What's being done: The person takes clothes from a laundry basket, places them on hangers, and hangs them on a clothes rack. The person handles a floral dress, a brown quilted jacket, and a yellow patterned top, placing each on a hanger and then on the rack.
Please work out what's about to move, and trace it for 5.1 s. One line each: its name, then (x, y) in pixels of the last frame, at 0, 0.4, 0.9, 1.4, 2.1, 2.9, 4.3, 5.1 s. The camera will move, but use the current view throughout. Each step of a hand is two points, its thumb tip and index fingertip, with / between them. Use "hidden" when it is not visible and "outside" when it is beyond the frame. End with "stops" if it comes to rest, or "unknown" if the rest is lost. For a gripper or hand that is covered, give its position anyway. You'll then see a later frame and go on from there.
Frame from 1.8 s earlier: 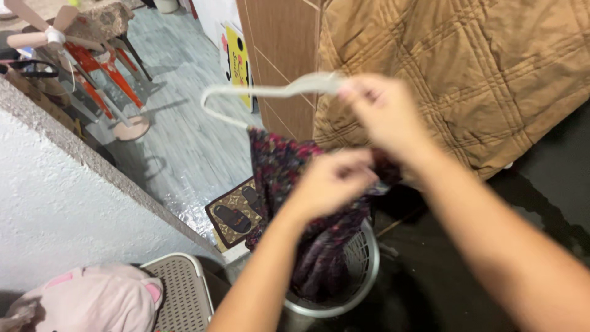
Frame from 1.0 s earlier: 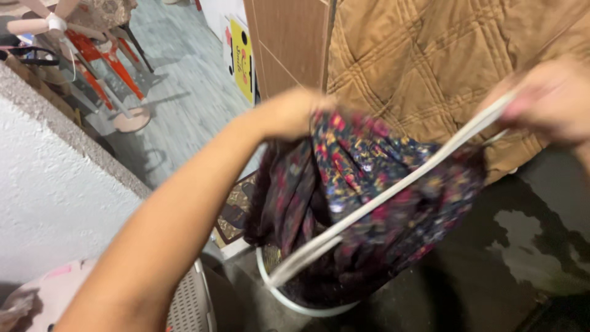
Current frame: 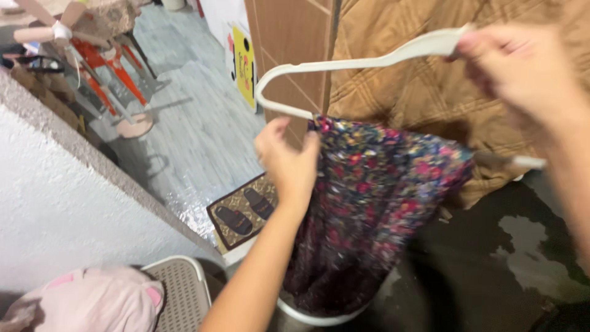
dark floral dress: (369, 203) (351, 202) (324, 203) (331, 194) (329, 182) (350, 218) outside outside
white clothes hanger: (442, 51) (400, 68) (381, 77) (342, 76) outside (382, 101) outside hidden
left hand: (321, 137)/(293, 121) (322, 146)/(315, 162) (329, 174)/(302, 158) (326, 143)/(322, 131) (425, 203)/(413, 181) (284, 151)/(265, 144) outside unknown
right hand: (466, 40)/(452, 56) (421, 69)/(410, 79) (400, 73)/(389, 87) (348, 87)/(339, 89) outside (393, 112)/(382, 101) outside unknown

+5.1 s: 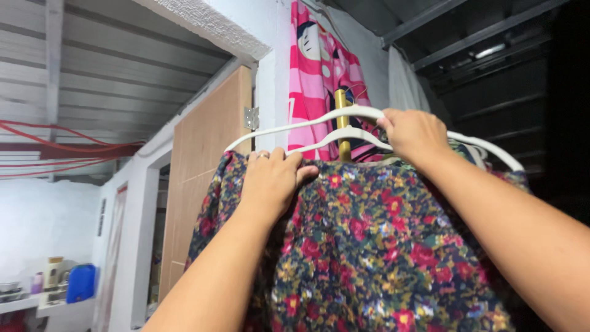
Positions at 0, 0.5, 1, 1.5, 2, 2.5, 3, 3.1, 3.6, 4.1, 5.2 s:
dark floral dress: (360, 249) (370, 243) (358, 246) (362, 244) (359, 234) (362, 236) (359, 244) (362, 246) outside stops
white clothes hanger: (360, 113) (359, 110) (357, 116) (360, 110) (352, 102) (357, 105) (353, 108) (355, 107) hidden hidden hidden
left hand: (316, 170)/(296, 164) (324, 163)/(305, 156) (324, 178)/(303, 165) (319, 166)/(305, 156) (313, 166)/(297, 155) (315, 165)/(301, 157) (312, 179)/(297, 157) (307, 193)/(287, 160) outside unknown
right hand: (380, 119)/(386, 122) (381, 118)/(384, 118) (381, 129)/(384, 122) (396, 120)/(389, 118) (386, 117)/(380, 108) (387, 119)/(382, 114) (383, 128)/(383, 109) (373, 139)/(379, 111) outside unknown

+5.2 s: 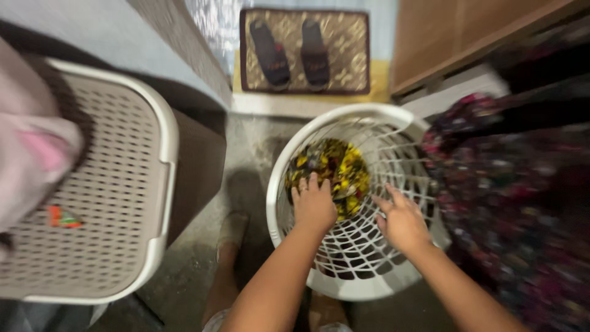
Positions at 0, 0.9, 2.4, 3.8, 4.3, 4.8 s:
yellow patterned top: (334, 175) (345, 155) hidden hidden hidden hidden
left hand: (330, 201)/(327, 178) (345, 140)/(339, 137) unknown
right hand: (378, 216)/(376, 196) (357, 163)/(355, 141) unknown

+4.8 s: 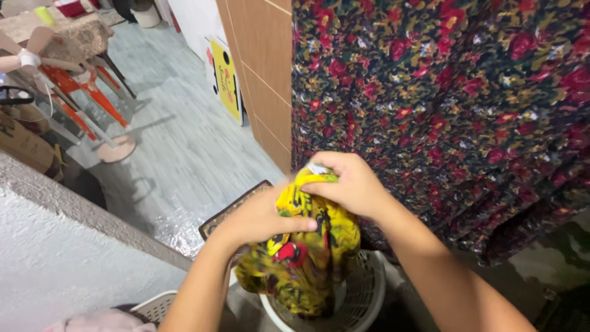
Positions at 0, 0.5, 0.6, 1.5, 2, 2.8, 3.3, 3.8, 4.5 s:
yellow patterned top: (302, 244) (244, 193) (261, 202) (278, 220) (309, 232) (443, 218) (436, 190) (452, 186) (435, 193)
left hand: (299, 217)/(296, 182) (94, 93)/(107, 82) (130, 105)/(148, 94) (213, 150)/(228, 129) (309, 204)/(316, 189) (460, 172)/(461, 145) (471, 129)/(467, 122) (472, 133)/(474, 125) (463, 131)/(467, 120)
right hand: (313, 193)/(314, 185) (359, 216)/(355, 218) (369, 180)/(362, 179) (368, 180)/(359, 179) (338, 171)/(329, 165) (519, 184)/(566, 171) (493, 180)/(496, 174) (475, 169)/(477, 168) (524, 217)/(524, 218)

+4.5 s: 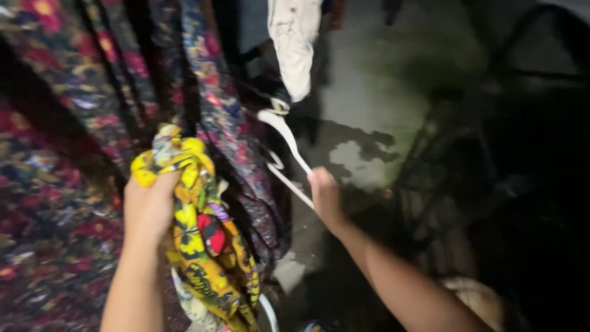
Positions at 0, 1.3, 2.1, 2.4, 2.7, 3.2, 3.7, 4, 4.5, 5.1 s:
yellow patterned top: (203, 235) outside outside outside outside outside outside outside outside outside
white clothes hanger: (288, 148) (264, 322) outside outside outside outside outside outside outside (120, 287)
left hand: (177, 169)/(179, 155) outside outside outside outside outside outside outside outside outside
right hand: (312, 175)/(314, 175) (291, 324)/(289, 313) outside/(137, 331) outside outside outside outside outside outside (127, 277)/(130, 275)

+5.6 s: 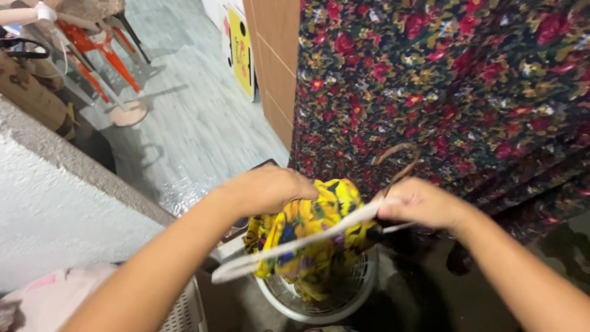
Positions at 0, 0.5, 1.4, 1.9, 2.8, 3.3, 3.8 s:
yellow patterned top: (313, 235) (309, 260) (312, 216) (281, 174) (311, 205) (346, 229) (310, 218)
white clothes hanger: (364, 214) (349, 211) (353, 121) (310, 51) (327, 91) (453, 158) (408, 179)
left hand: (286, 200)/(314, 195) (302, 248)/(328, 238) (202, 122)/(200, 112) (329, 182)/(314, 164) (236, 171)/(233, 155) (298, 214)/(309, 201) (231, 136)/(228, 115)
right hand: (381, 217)/(378, 219) (367, 202)/(360, 200) (367, 125)/(367, 131) (317, 55)/(313, 64) (337, 90)/(331, 90) (454, 146)/(436, 153) (422, 173)/(420, 178)

